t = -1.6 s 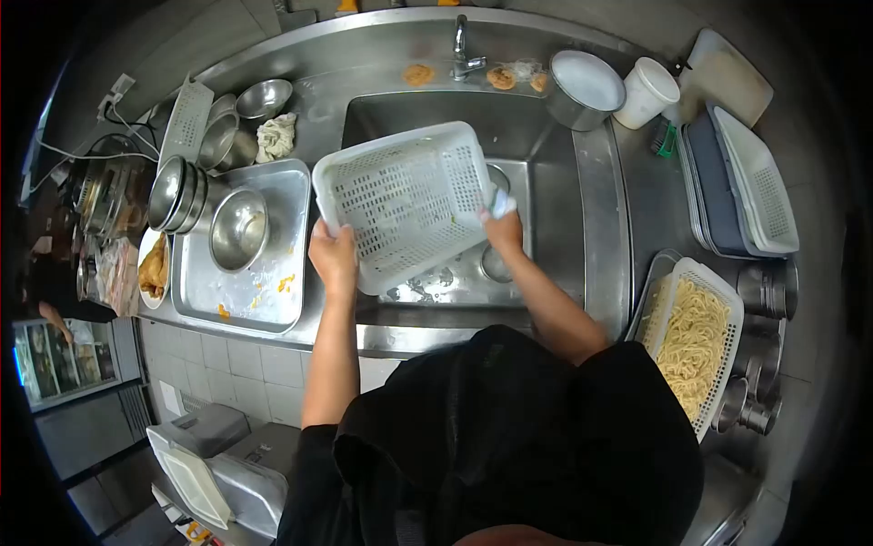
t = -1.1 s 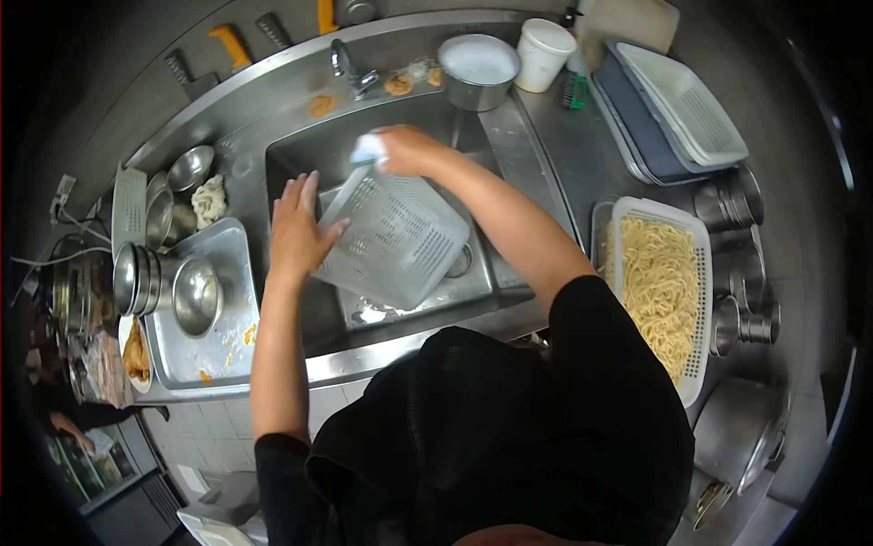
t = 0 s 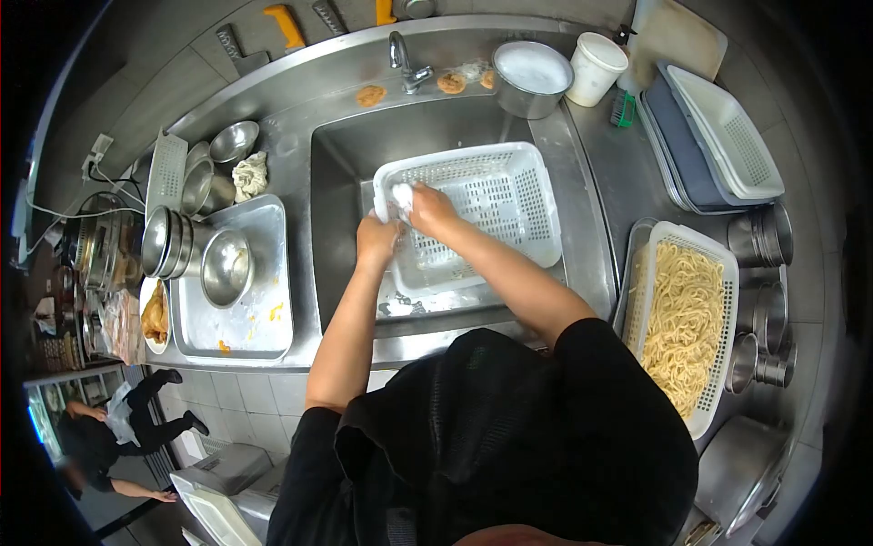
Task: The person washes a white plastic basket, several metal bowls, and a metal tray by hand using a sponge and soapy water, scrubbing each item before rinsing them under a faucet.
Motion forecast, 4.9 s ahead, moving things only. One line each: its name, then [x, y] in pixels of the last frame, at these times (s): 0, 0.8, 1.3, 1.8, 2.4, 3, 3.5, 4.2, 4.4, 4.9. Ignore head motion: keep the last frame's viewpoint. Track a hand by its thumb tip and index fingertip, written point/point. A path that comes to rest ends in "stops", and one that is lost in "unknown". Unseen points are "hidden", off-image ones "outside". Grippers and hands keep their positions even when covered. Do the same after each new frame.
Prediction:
white perforated plastic basket: [468, 216] [421, 229] [448, 202] [426, 200] [424, 204] [406, 200] [414, 233] [408, 223] [423, 237] [414, 228]
soapy green sponge: [402, 199] [469, 187] [403, 241] [406, 258] [452, 149] [401, 243] [443, 147] [463, 157] [451, 156] [451, 157]
left hand: [398, 220]/[392, 210] [356, 225]/[348, 218] [377, 205]/[368, 195] [353, 200]/[347, 197] [392, 218]/[396, 228] [380, 225]/[384, 234] [356, 259]/[358, 269] [335, 229]/[362, 226] [341, 229]/[355, 230] [331, 220]/[352, 232]
right hand: [410, 206]/[407, 194] [458, 196]/[455, 190] [406, 251]/[403, 244] [412, 267]/[409, 253] [440, 173]/[435, 152] [405, 248]/[395, 225] [425, 151]/[427, 142] [451, 155]/[448, 150] [436, 163]/[439, 157] [445, 169]/[440, 159]

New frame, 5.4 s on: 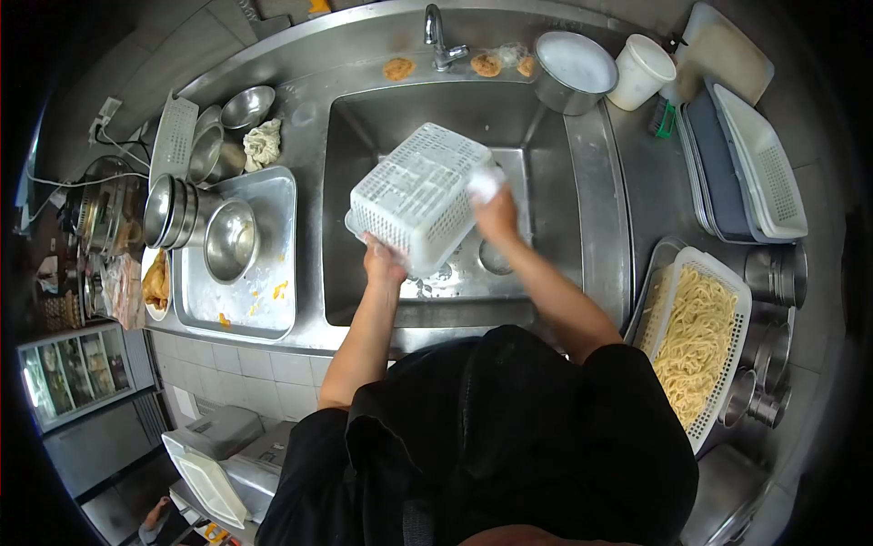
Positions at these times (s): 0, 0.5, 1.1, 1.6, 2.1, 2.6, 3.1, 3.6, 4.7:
white perforated plastic basket: [419, 197] [446, 202] [413, 186] stops
soapy green sponge: [486, 183] [489, 172] [571, 115] [563, 66] [475, 121] [415, 178] [459, 213] [452, 206] [434, 190]
steel bowl: [231, 240] [231, 240] [231, 240] [264, 233] [427, 190] [419, 202] [415, 187] [432, 231] [443, 212]
left hand: [365, 232]/[385, 220] [425, 207]/[419, 214] [256, 246]/[237, 236] [259, 258]/[255, 259] [379, 155]/[408, 177] [389, 166]/[408, 194] [445, 201]/[430, 207] [385, 198]/[393, 215] [405, 225]/[397, 210]
right hand: [472, 194]/[481, 177] [480, 170]/[482, 172] [568, 111]/[570, 102] [558, 71]/[569, 61] [464, 122]/[462, 111] [412, 175]/[405, 150] [453, 185]/[436, 186] [427, 206]/[437, 202] [434, 218]/[431, 203]

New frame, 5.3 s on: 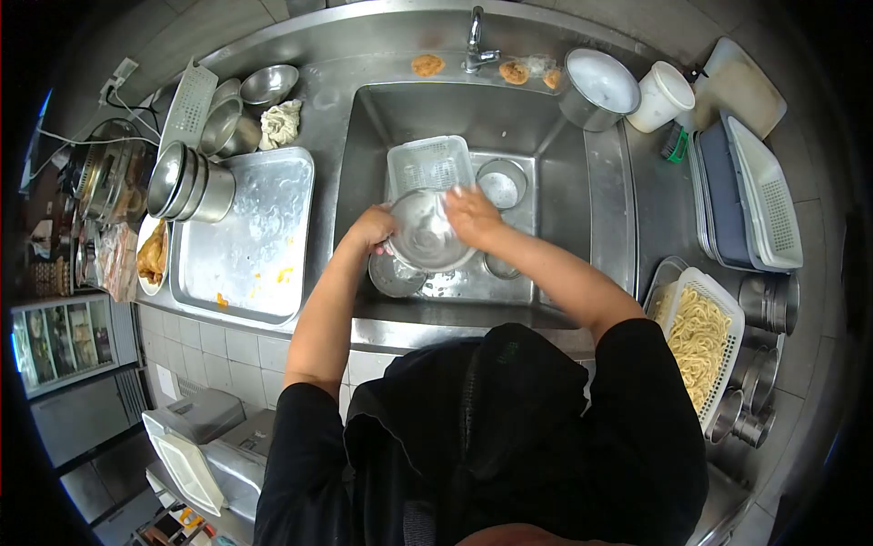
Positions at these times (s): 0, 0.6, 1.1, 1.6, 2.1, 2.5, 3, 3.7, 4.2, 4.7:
soapy green sponge: [449, 203] [436, 174] [441, 219] [450, 208] [464, 202] [543, 183] [600, 80] [453, 171] [448, 207] [440, 194]
steel bowl: [430, 229] [428, 217] [422, 163] [437, 202] [433, 186] [428, 173] stops
small steel bowl: [166, 179] [166, 179] [166, 179] [166, 179] [166, 179] [165, 175] [154, 178] [441, 191] [411, 178] [425, 223]
left hand: [397, 224]/[400, 212] [391, 207]/[389, 202] [402, 191]/[404, 187] [410, 215]/[403, 195] [406, 199]/[405, 193] [183, 168]/[170, 168] [138, 173]/[138, 176] [414, 158]/[432, 167] [437, 182]/[430, 189] [424, 185]/[428, 205]
right hand: [443, 220]/[442, 205] [439, 185]/[430, 170] [439, 192]/[444, 194] [444, 224]/[437, 206] [466, 211]/[462, 196] [540, 187]/[539, 171] [597, 80]/[606, 73] [448, 177]/[450, 151] [449, 178]/[433, 182] [426, 204]/[433, 195]

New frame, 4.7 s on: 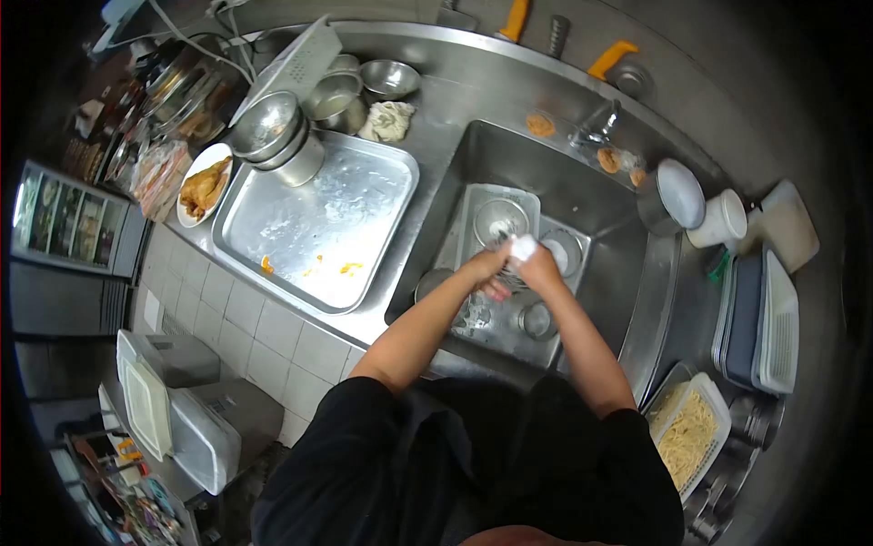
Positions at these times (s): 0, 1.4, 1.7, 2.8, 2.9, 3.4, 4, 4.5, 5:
soapy green sponge: [522, 248] [507, 307] [523, 316] [602, 263] [605, 246] [538, 243] [522, 257] [538, 236] [544, 238]
small steel bowl: [502, 270] [481, 263] [495, 228] [504, 218] stops
steel bowl: [265, 126] [265, 126] [265, 126] [389, 102] [462, 157] [526, 236] [522, 247] [529, 259] [521, 268]
left hand: [513, 236]/[503, 253] [470, 264]/[471, 265] [476, 221]/[476, 214] [343, 102]/[327, 83] [421, 150]/[412, 126] [507, 232]/[509, 213] [504, 241]/[507, 223] [511, 227]/[505, 240] [518, 225]/[523, 234]
right hand: [508, 253]/[514, 247] [502, 290]/[503, 298] [516, 296]/[512, 304] [614, 256]/[610, 245] [614, 243]/[612, 230] [537, 264]/[530, 252] [530, 260]/[528, 253] [528, 257]/[525, 236] [541, 245]/[538, 230]

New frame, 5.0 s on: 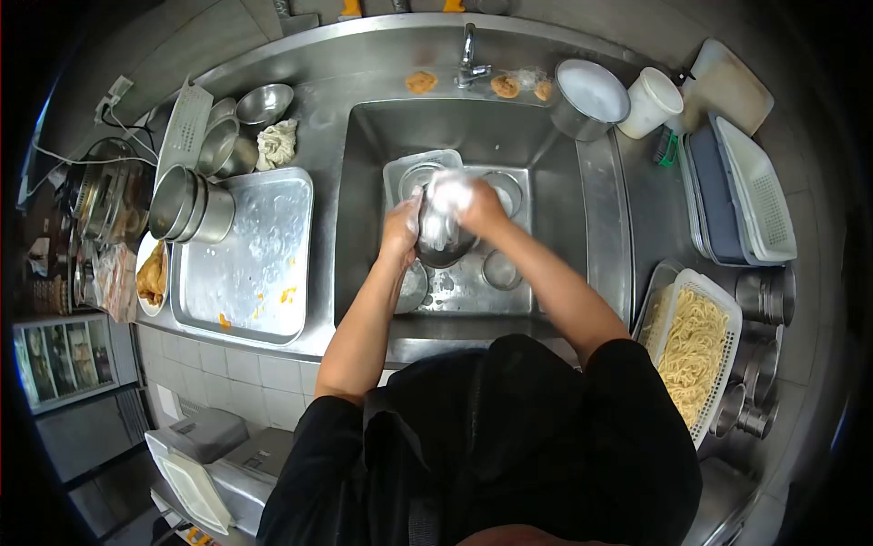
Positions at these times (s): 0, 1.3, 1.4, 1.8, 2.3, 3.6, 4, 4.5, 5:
soapy green sponge: [449, 192] [431, 213] [428, 234] [440, 241] [427, 216] [593, 91] [584, 100] [494, 153] [456, 219]
steel bowl: [445, 229] [433, 225] [435, 208] [433, 224] [453, 249] [421, 190] stops
cylindrical steel pot: [175, 203] [175, 203] [175, 203] [175, 203] [175, 203] [177, 207] [162, 212] [416, 174] [435, 212]
left hand: [418, 191]/[430, 196] [420, 203]/[433, 219] [415, 209]/[423, 217] [410, 228]/[410, 207] [423, 245]/[429, 242] [157, 231]/[161, 238] [133, 231]/[133, 231] [387, 150]/[378, 149] [413, 178]/[423, 169]
right hand: [448, 201]/[440, 187] [424, 223]/[426, 211] [426, 246]/[423, 237] [438, 251]/[433, 244] [439, 227]/[433, 207] [588, 91]/[599, 84] [571, 110]/[580, 103] [493, 137]/[493, 134] [460, 248]/[454, 230]

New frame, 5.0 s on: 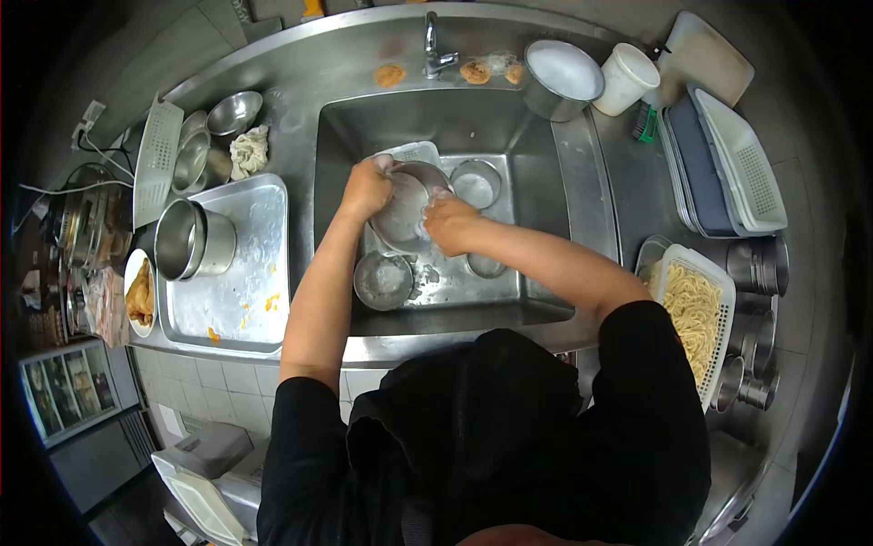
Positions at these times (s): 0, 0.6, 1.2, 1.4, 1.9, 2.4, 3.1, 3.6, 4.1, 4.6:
soapy green sponge: [432, 212] [400, 209] [400, 225] [428, 193] [423, 218] [408, 219] [421, 173] [436, 178] [419, 139] [466, 262]
cylindrical steel pot: [409, 206] [422, 185] [410, 197] [415, 210] [428, 217] [430, 216] [413, 223] [394, 165] [412, 197] [402, 220]
left hand: [385, 174]/[394, 164] [383, 175]/[380, 167] [381, 179]/[382, 173] [388, 184]/[392, 179] [401, 195]/[400, 194] [405, 191]/[401, 192] [394, 186]/[391, 198] [356, 182]/[376, 178] [382, 176]/[393, 172] [409, 223]/[406, 223]
right hand: [440, 240]/[432, 223] [400, 223]/[403, 207] [398, 244]/[392, 226] [422, 224]/[422, 206] [421, 227]/[419, 221] [395, 231]/[396, 216] [412, 187]/[418, 173] [432, 186]/[443, 169] [409, 147]/[400, 143] [467, 241]/[457, 238]

